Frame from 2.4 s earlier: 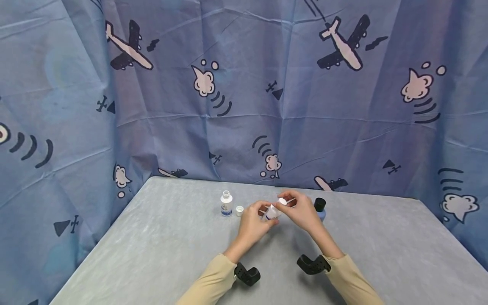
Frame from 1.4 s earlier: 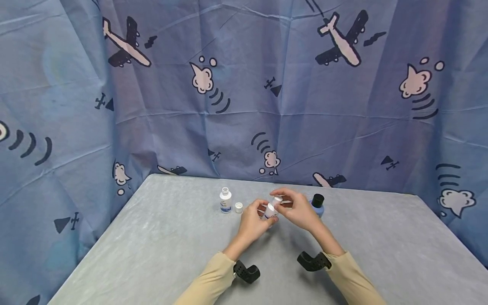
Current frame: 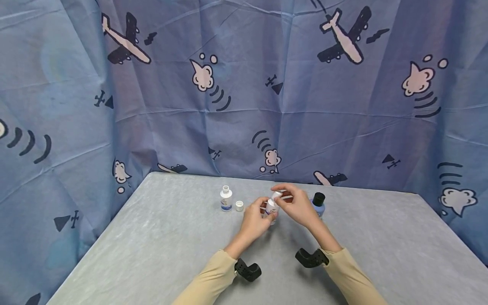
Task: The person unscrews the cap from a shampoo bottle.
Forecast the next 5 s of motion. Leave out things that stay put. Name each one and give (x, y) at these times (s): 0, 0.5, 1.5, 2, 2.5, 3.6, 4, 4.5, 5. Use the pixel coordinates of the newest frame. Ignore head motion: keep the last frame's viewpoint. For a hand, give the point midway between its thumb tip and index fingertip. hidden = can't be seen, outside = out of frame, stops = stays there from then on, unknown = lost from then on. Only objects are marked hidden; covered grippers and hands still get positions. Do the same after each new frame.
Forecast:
left hand: (282, 206) (282, 207) (280, 207) (279, 207) (278, 208) (277, 205) (275, 201) stops
right hand: (281, 193) (278, 194) (281, 196) (280, 197) (281, 197) (286, 200) (286, 197) (286, 199) (285, 204)

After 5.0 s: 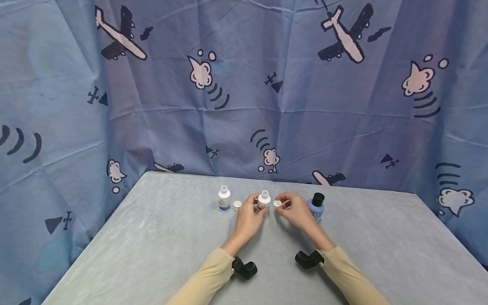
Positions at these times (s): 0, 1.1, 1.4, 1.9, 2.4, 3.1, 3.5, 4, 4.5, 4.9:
left hand: (271, 202) (266, 207) (271, 211) (285, 218) (299, 221) (310, 214) (315, 208) (316, 208) (322, 207) (322, 209)
right hand: (285, 204) (286, 209) (289, 213) (304, 217) (322, 221) (335, 213) (337, 207) (337, 209) stops

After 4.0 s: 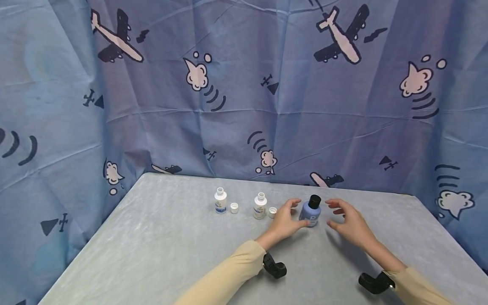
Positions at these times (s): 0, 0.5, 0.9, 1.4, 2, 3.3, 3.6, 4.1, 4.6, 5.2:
black bottle cap: (314, 202) (314, 201) (315, 203) (315, 205) (313, 210) (314, 208) (315, 207) (315, 210) stops
left hand: (313, 210) (319, 209) (319, 211) (321, 214) (317, 217) (316, 217) (317, 216) (317, 217) (317, 219) (318, 221)
right hand: (334, 211) (334, 211) (335, 214) (333, 214) (326, 208) (319, 205) (320, 205) (320, 208) stops

